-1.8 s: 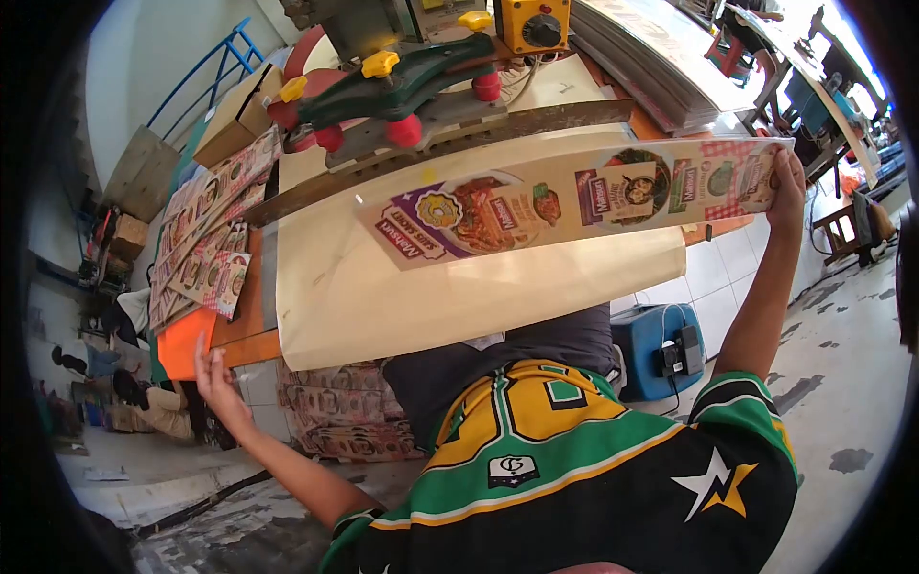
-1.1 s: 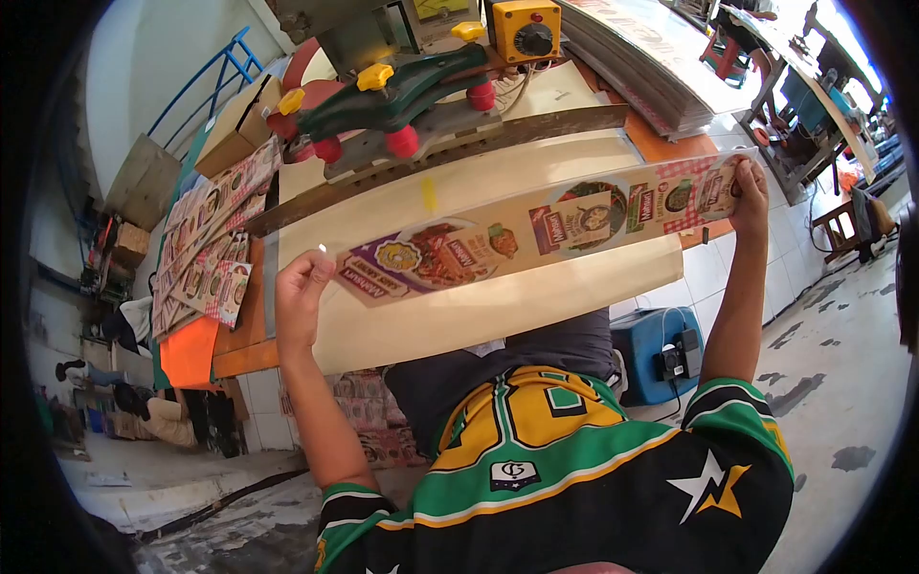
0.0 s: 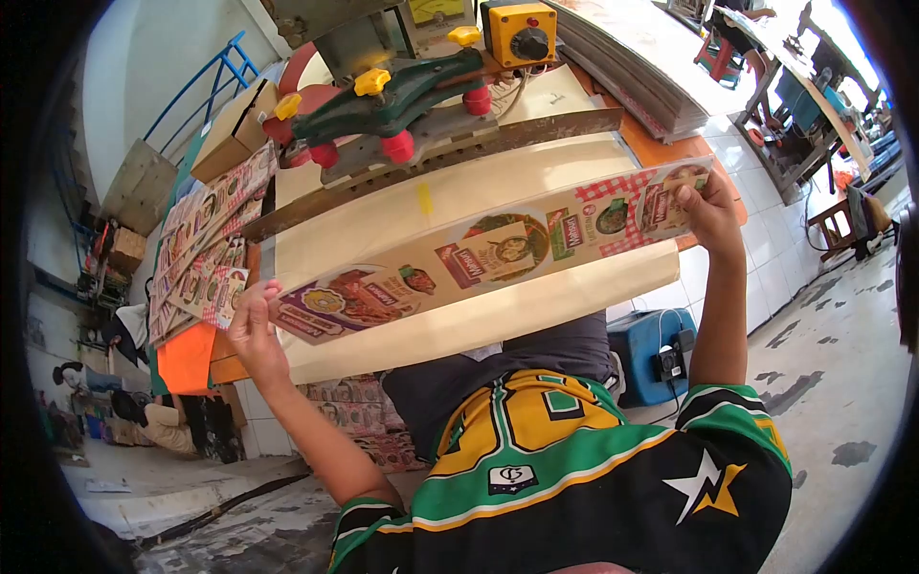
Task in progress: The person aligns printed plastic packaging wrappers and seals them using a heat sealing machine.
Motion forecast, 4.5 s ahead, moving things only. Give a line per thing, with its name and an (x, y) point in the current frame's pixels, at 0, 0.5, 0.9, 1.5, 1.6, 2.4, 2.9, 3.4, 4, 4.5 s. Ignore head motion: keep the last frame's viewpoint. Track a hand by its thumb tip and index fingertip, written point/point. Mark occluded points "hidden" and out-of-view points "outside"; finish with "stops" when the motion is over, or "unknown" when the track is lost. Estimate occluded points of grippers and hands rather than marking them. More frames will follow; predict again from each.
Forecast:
long printed plastic wrapper: (467, 258) (459, 268) (455, 285) (456, 290) (445, 306) (432, 397) (506, 338) (515, 239) (442, 256) (311, 286)
left hand: (254, 298)/(267, 298) (251, 301)/(263, 297) (239, 312)/(254, 308) (232, 321)/(244, 317) (223, 324)/(236, 321) (219, 384)/(224, 382) (245, 458)/(246, 446) (416, 407)/(423, 413) (296, 429)/(300, 425) (348, 366)/(354, 337)
right hand: (680, 192)/(667, 173) (679, 201)/(664, 181) (668, 225)/(653, 206) (669, 236)/(654, 210) (662, 266)/(639, 228) (632, 381)/(590, 371) (753, 302)/(741, 269) (707, 241)/(697, 218) (655, 233)/(639, 212) (508, 275)/(479, 261)

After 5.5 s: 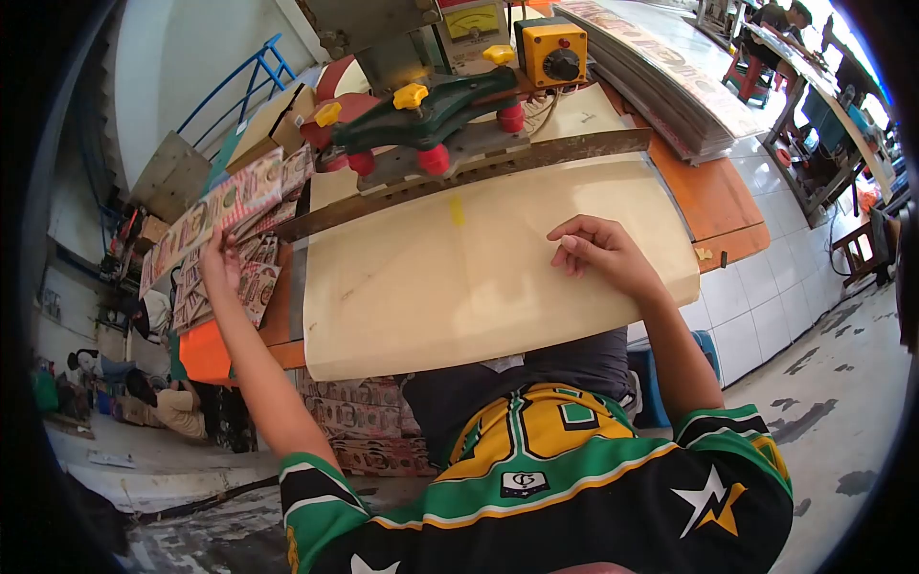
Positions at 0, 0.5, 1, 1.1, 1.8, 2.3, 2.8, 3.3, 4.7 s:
long printed plastic wrapper: (213, 215) (244, 208) stops
long printed plastic wrapper: (668, 65) (668, 65) (668, 65) (668, 65) (692, 77) (774, 110) (642, 213) (527, 259) (479, 242)
left hand: (213, 225)/(220, 225) (236, 214)/(247, 216) (262, 278)/(273, 275) (274, 300)/(286, 299) (304, 334)/(316, 330) (306, 328)/(317, 325) (288, 341)/(345, 302) (308, 286)/(312, 286) (289, 258)/(307, 258)
right hand: (567, 238)/(553, 241) (567, 242)/(555, 245) (727, 151)/(718, 154) (754, 145)/(745, 152) (773, 161)/(763, 157) (829, 247)/(827, 231) (806, 241)/(793, 215) (710, 194)/(684, 180) (633, 149)/(611, 158)

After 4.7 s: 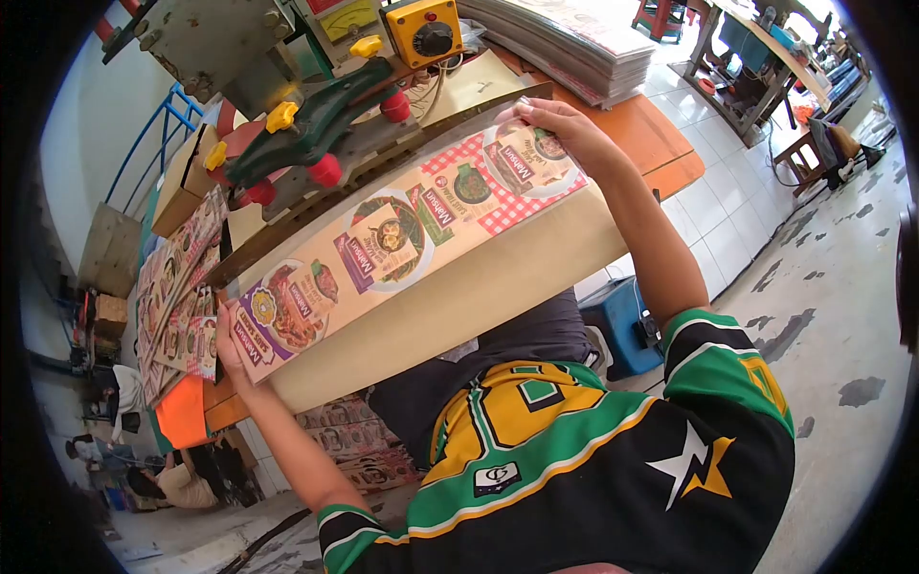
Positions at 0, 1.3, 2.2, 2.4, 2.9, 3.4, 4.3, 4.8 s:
long printed plastic wrapper: (391, 241) (392, 240) (390, 212) stops
left hand: (219, 305)/(236, 300) (251, 335)/(255, 333) (255, 291)/(257, 276) (257, 284)/(257, 277) stops
right hand: (524, 108)/(504, 122) (567, 158)/(563, 165) (520, 141)/(520, 135) stops

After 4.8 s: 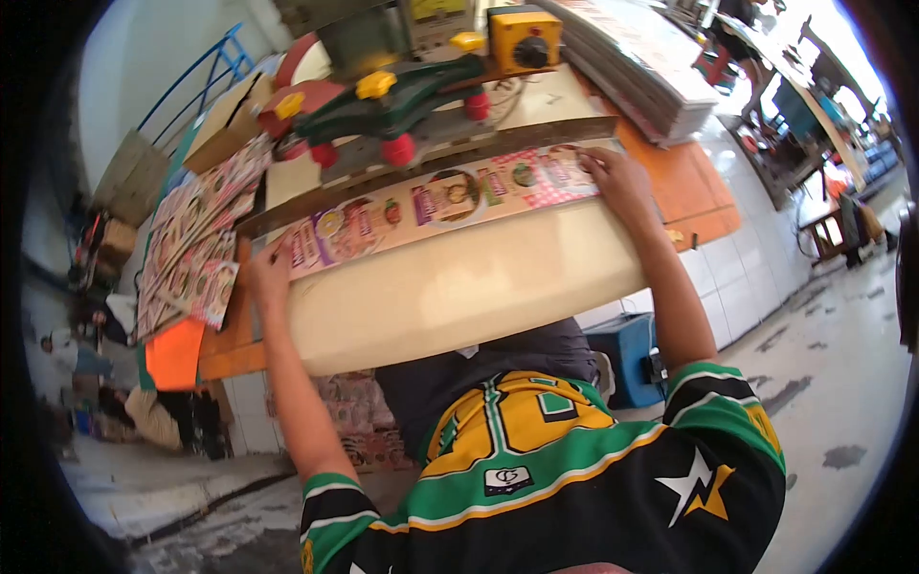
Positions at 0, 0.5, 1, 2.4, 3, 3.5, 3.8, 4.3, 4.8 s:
left hand: (289, 239)/(286, 234) (286, 239)/(284, 232) (284, 240)/(284, 232) (285, 272)/(284, 260) stops

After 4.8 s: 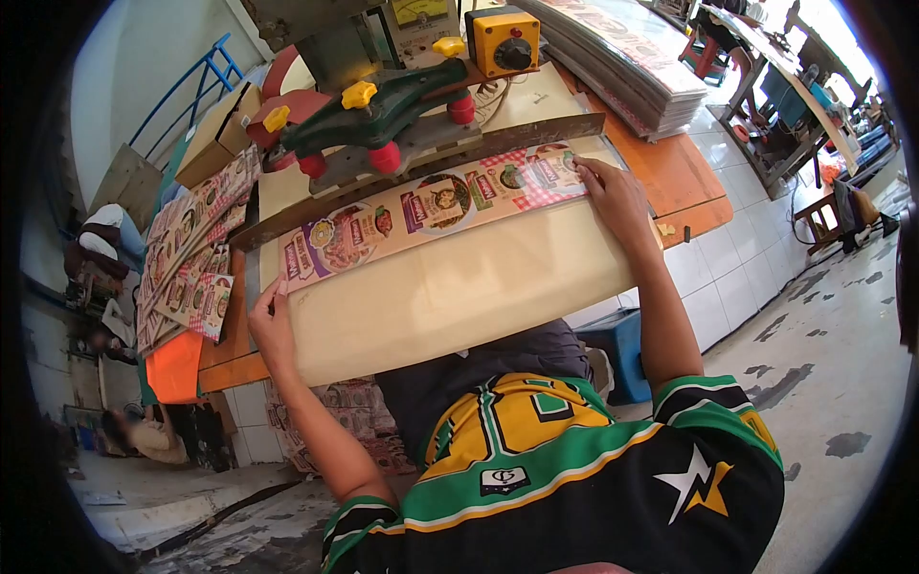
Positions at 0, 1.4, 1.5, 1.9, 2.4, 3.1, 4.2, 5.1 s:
left hand: (281, 287)/(279, 275) (280, 286)/(280, 273) (280, 287)/(280, 274) (280, 290)/(280, 275) (280, 290)/(281, 274) (283, 287)/(278, 274) (283, 253)/(283, 239) (283, 253)/(284, 236)
right hand: (584, 169)/(581, 164) (584, 168)/(580, 164) (584, 168)/(581, 164) (584, 169)/(581, 164) (584, 169)/(582, 162) (585, 169)/(582, 164) (570, 154)/(568, 148) (571, 154)/(569, 146)

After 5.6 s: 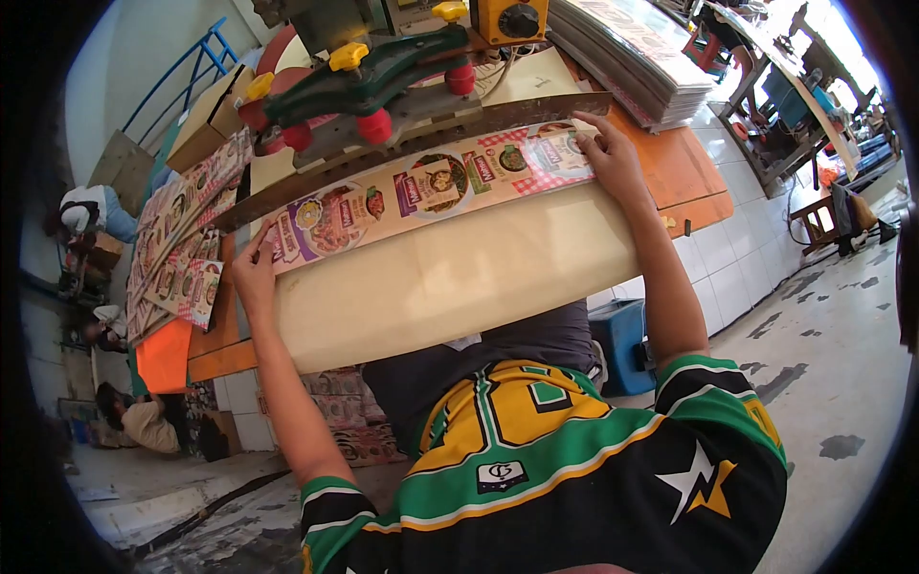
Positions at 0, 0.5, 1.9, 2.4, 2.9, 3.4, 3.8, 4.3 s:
long printed plastic wrapper: (425, 187) (427, 194) (415, 212) (413, 220) (429, 230) (424, 228) (449, 273) (442, 365)
left hand: (265, 240)/(264, 220) (270, 246)/(263, 226) (239, 281)/(237, 267) (234, 286)/(243, 285) (249, 277)/(234, 259) (242, 287)/(242, 273) (237, 358)/(245, 337) (342, 312)/(343, 288)
right hand: (580, 139)/(579, 116) (586, 136)/(583, 127) (587, 171)/(578, 157) (592, 167)/(579, 163) (593, 170)/(579, 150) (597, 167)/(583, 148) (611, 163)/(591, 154) (562, 243)/(549, 231)

